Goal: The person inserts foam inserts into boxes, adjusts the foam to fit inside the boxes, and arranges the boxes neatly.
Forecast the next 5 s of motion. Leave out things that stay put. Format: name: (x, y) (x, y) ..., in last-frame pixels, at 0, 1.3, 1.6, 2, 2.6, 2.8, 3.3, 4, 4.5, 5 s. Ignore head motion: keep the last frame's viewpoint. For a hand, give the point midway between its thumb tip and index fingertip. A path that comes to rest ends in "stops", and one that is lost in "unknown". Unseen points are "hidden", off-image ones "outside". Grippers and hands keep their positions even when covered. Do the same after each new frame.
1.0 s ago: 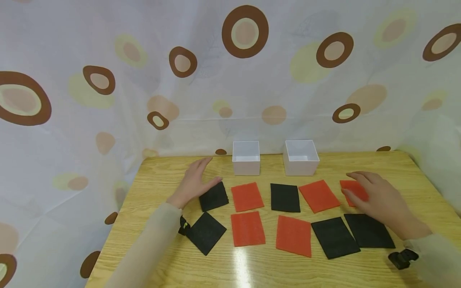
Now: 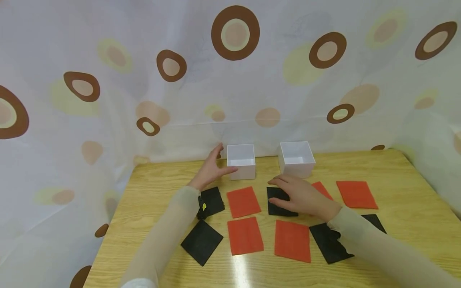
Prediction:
red foam square: (243, 202) (243, 202) (244, 203) (246, 202) (249, 199) (254, 194) (256, 166) (240, 155) stops
right hand: (274, 191) (254, 199) (254, 200) (255, 199) (258, 197) (265, 191) (268, 166) (250, 155) (249, 156) (249, 160)

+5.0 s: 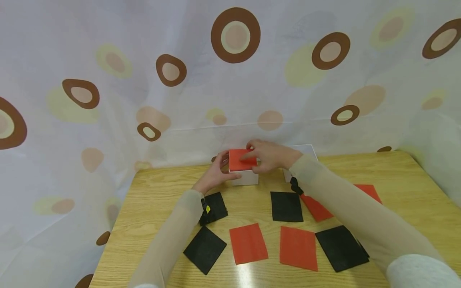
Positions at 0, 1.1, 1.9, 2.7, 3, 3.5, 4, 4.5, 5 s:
right hand: (251, 164) (251, 164) (244, 169) (245, 174) (245, 175) (244, 174) (252, 170) (262, 197) (262, 221)

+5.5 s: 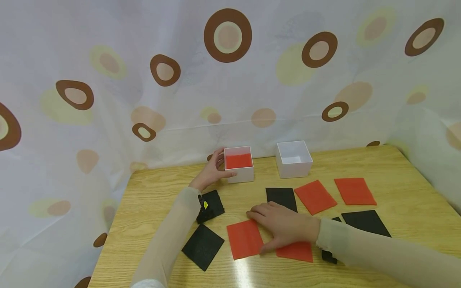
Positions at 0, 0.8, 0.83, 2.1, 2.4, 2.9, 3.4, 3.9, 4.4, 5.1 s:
red foam square: (245, 239) (246, 238) (246, 238) (252, 206) (252, 186) (246, 164) (240, 155) (238, 157) stops
right hand: (256, 228) (256, 232) (256, 232) (264, 203) (265, 184) (257, 164) (250, 156) (248, 158) (241, 165) (242, 167)

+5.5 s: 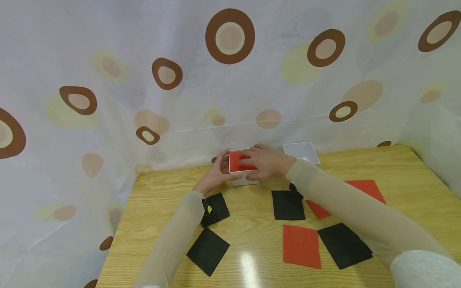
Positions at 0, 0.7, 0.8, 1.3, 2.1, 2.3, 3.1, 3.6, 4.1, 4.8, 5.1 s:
red foam square: (301, 246) (301, 246) (301, 246) (301, 246) (301, 246) (301, 246) (301, 246) (301, 246) (302, 248) (297, 249) (293, 235)
right hand: (247, 171) (247, 174) (247, 174) (246, 173) (270, 181) (281, 188) (307, 236) (308, 243) (307, 244) (304, 244) (301, 229)

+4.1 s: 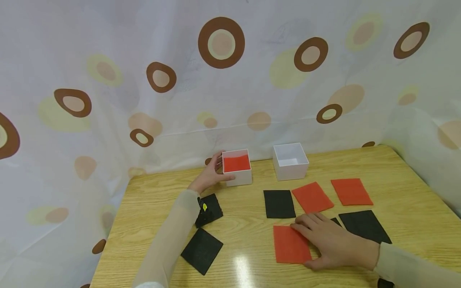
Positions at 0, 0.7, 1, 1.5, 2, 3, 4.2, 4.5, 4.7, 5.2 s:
red foam square: (292, 244) (288, 246) (283, 231) (267, 198) (252, 176) (237, 160) (236, 161) (235, 162) stops
right hand: (297, 240) (294, 239) (291, 225) (277, 195) (262, 173) (246, 158) (241, 167) (235, 171) stops

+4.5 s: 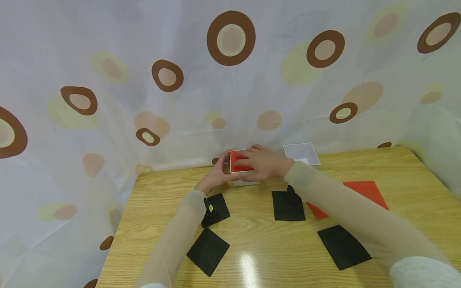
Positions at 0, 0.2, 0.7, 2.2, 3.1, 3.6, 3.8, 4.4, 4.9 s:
red foam square: (318, 211) (318, 211) (318, 211) (318, 211) (318, 211) (318, 211) (318, 211) (328, 209) (325, 209)
right hand: (243, 171) (242, 173) (243, 173) (251, 172) (293, 169) (318, 193) (323, 199) (327, 200) (326, 199)

